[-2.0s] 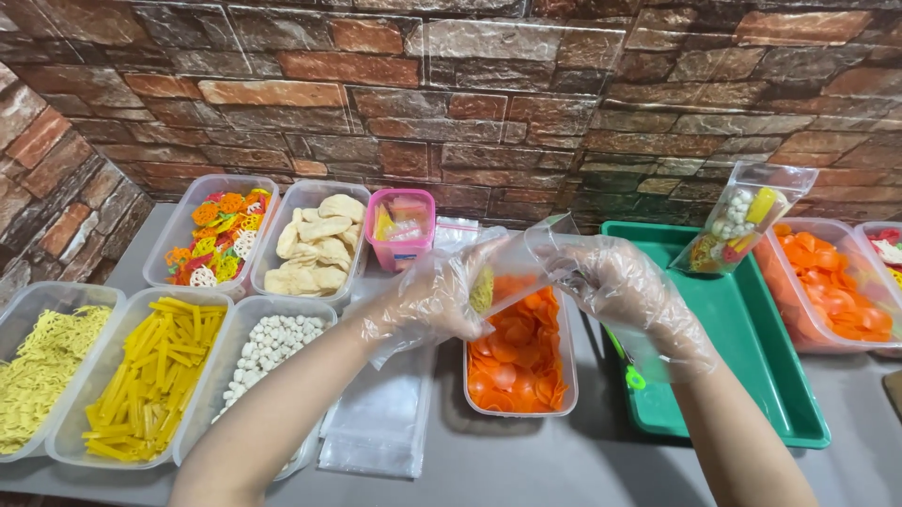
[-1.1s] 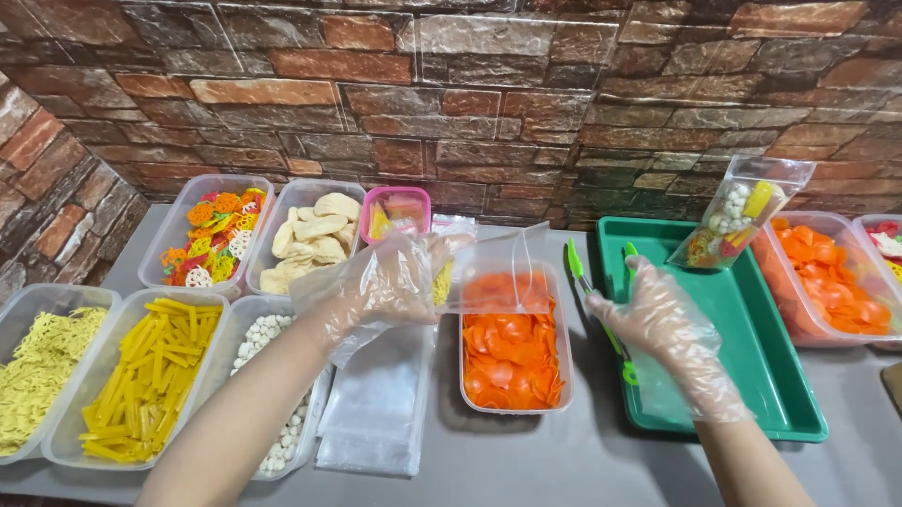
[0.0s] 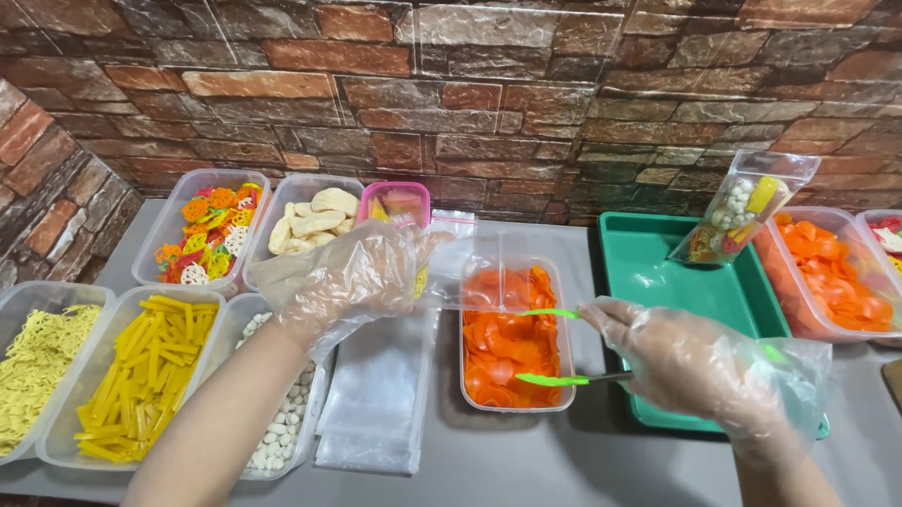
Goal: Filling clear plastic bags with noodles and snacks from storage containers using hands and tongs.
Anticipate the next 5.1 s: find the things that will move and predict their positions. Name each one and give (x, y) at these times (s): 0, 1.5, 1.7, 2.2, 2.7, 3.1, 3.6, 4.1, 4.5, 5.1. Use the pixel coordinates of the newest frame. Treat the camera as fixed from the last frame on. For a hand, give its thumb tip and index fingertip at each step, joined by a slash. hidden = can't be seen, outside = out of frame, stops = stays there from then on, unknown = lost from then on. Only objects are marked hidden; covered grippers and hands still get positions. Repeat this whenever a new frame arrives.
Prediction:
clear zip bag with noodles: (465, 275) (464, 278) (465, 279) (457, 278) (446, 275) (455, 279) stops
green-tipped metal tongs: (613, 352) (574, 320) (579, 322) (592, 328) (598, 330) (596, 326) (580, 317) stops
left hand: (435, 300)/(443, 233) (405, 242)/(447, 237) (404, 240)/(449, 240) (393, 235)/(442, 238) (404, 274)/(423, 239) (388, 245)/(424, 234) (387, 240)/(428, 235) (374, 246)/(422, 247) stops
right hand: (640, 368)/(584, 305) (550, 327)/(546, 322) (550, 329)/(549, 327) (573, 351)/(536, 315) (592, 337)/(549, 300) (576, 327)/(576, 330) (553, 361)/(573, 335) (560, 323)/(572, 332) (562, 316)/(572, 327) (554, 310)/(524, 291)

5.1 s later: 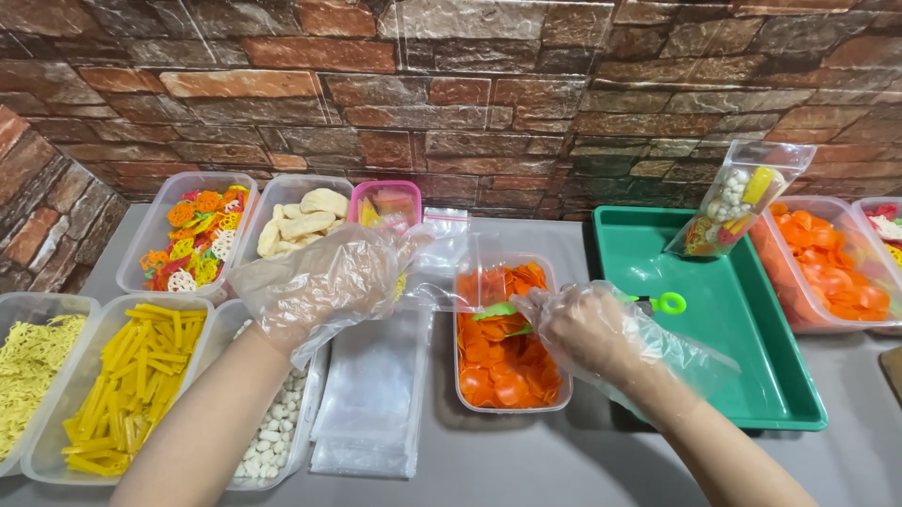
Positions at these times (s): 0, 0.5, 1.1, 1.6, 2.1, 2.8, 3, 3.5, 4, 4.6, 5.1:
clear zip bag with noodles: (444, 276) (434, 274) (424, 281) (414, 288) (423, 294) (431, 293) (441, 293) (446, 288) (450, 290) (442, 278) (443, 259)
green-tipped metal tongs: (576, 311) (583, 306) (593, 306) (606, 304) (596, 300) (582, 297) (571, 292) (561, 275) (570, 275) (601, 263) (632, 315)
left hand: (361, 243)/(410, 242) (387, 265)/(403, 232) (295, 232)/(391, 226) (316, 203)/(402, 225) (344, 248)/(382, 250) (414, 298)/(430, 245) (414, 317)/(433, 250) (385, 333)/(426, 263) (399, 328)/(432, 260) (394, 311)/(424, 244) (408, 303)/(439, 243)
right hand: (546, 308)/(516, 290) (568, 316)/(557, 316) (548, 331)/(539, 300) (559, 317)/(551, 294) (551, 315)/(540, 284) (551, 315)/(530, 287) (542, 309)/(522, 285) (537, 287)/(539, 291) (542, 304)/(551, 282) (582, 297)/(575, 227) (596, 287)/(645, 260)

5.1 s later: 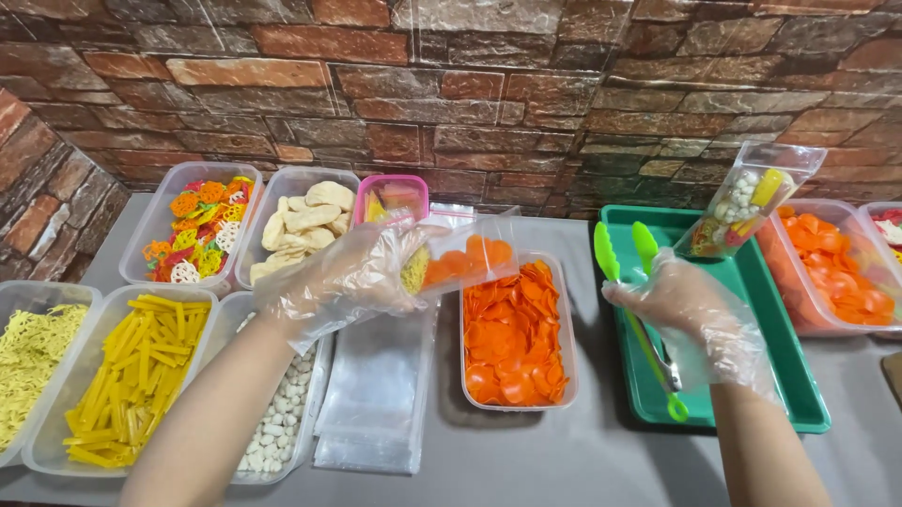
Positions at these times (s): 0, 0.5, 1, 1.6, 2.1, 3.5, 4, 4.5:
clear zip bag with noodles: (457, 258) (445, 171) (460, 141) (536, 218) (535, 197) (526, 183) (529, 186) (528, 192)
green-tipped metal tongs: (644, 317) (626, 339) (623, 336) (651, 329) stops
left hand: (421, 302)/(452, 242) (434, 238)/(470, 175) (413, 165)/(495, 135) (482, 254)/(534, 204) (454, 237)/(510, 192) (457, 224)/(481, 232) (515, 232)/(546, 252) (489, 229)/(470, 216)
right hand: (606, 288)/(655, 262) (572, 310)/(650, 273) (583, 296)/(646, 265) (542, 270)/(544, 266) (563, 256)/(555, 262) (536, 272)/(554, 254) (539, 269)/(543, 252) (551, 264)/(550, 262)

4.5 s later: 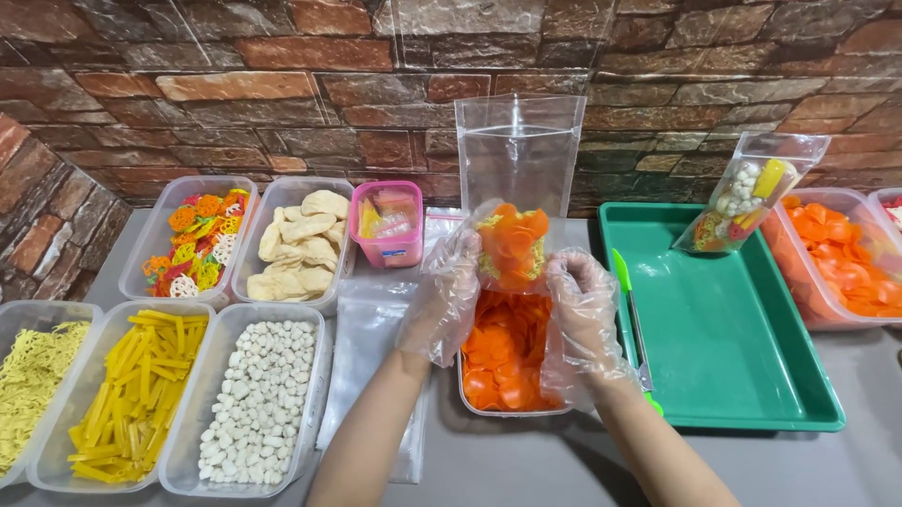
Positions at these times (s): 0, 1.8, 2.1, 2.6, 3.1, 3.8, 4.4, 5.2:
clear zip bag with noodles: (517, 194) (521, 203) (520, 204) (472, 191) (472, 199) (474, 196) (473, 194) (481, 189)
left hand: (480, 233)/(463, 220) (449, 249)/(477, 207) (478, 236)/(492, 204) (518, 268)/(493, 208) (505, 240)/(485, 188) (535, 257)/(503, 196) (513, 253)/(485, 196) (509, 255)/(498, 200)
right hand: (542, 267)/(541, 264) (537, 266)/(539, 272) (537, 264)/(543, 269) (556, 257)/(564, 244) (536, 264)/(539, 270) (511, 281)/(523, 266) (495, 294)/(506, 266) (497, 296)/(505, 268)

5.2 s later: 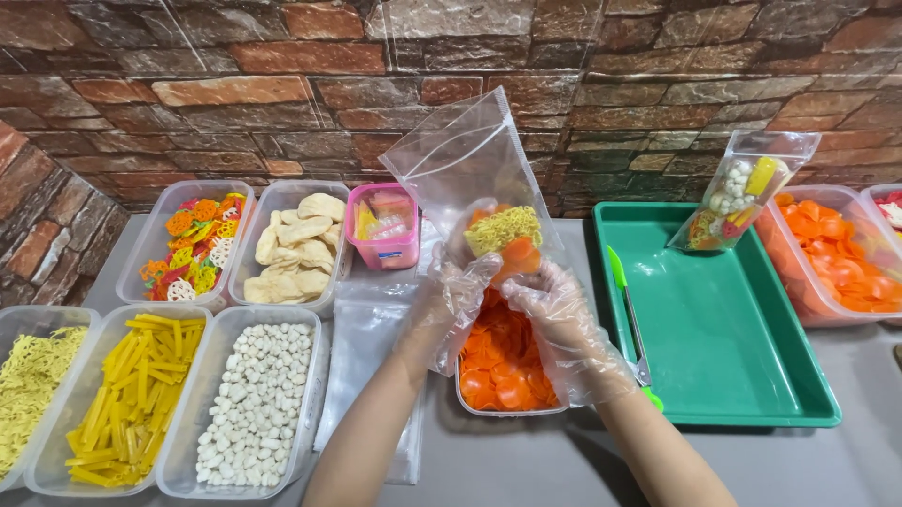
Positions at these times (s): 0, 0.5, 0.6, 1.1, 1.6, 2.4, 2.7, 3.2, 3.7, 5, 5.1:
clear zip bag with noodles: (475, 187) (504, 198) (501, 199) (554, 184) (490, 177) (527, 190) (538, 191) (522, 155) (511, 190) stops
left hand: (504, 252)/(492, 198) (506, 256)/(492, 202) (508, 255)/(495, 205) (454, 244)/(472, 203) (520, 230)/(473, 218) (480, 224)/(475, 191) (471, 216)/(470, 188) (434, 212)/(439, 201) (439, 212)/(460, 217) (447, 222)/(454, 217) (448, 223)/(456, 218)
right hand: (492, 294)/(500, 265) (527, 274)/(530, 263) (524, 277)/(526, 265) (550, 262)/(559, 265) (505, 290)/(502, 279) (530, 263)/(531, 263) (539, 256)/(548, 258) (539, 205)/(548, 205) (529, 238)/(533, 237) (560, 240)/(556, 241) (560, 259)/(557, 263)

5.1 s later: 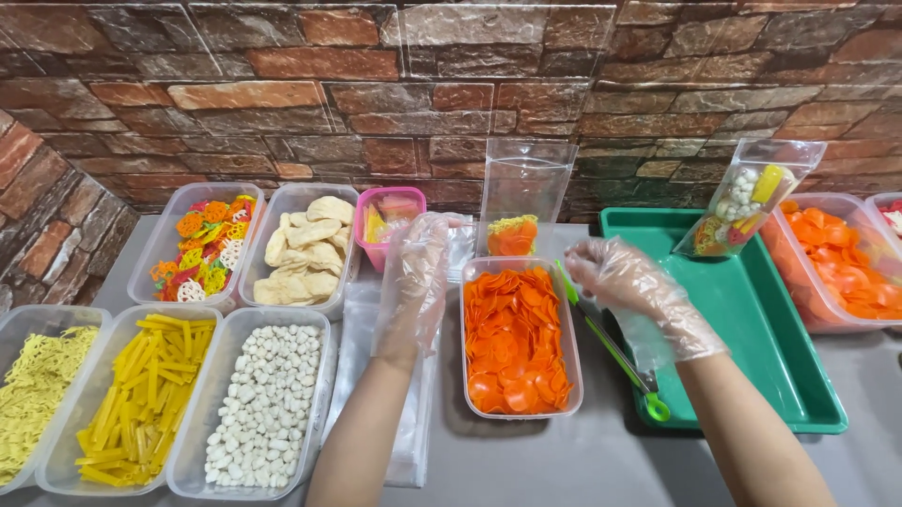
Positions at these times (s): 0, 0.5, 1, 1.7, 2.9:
clear tub of orange crackers: (519, 339) (521, 337) (520, 329) (522, 325) (394, 234)
left hand: (460, 226)/(468, 221) (453, 291)/(454, 290) (462, 305)/(454, 304) (481, 301)/(470, 308) (294, 210)/(292, 211)
right hand: (568, 263)/(564, 267) (555, 298)/(552, 304) (554, 294)/(551, 294) (559, 301)/(558, 307) (540, 347)/(525, 337)

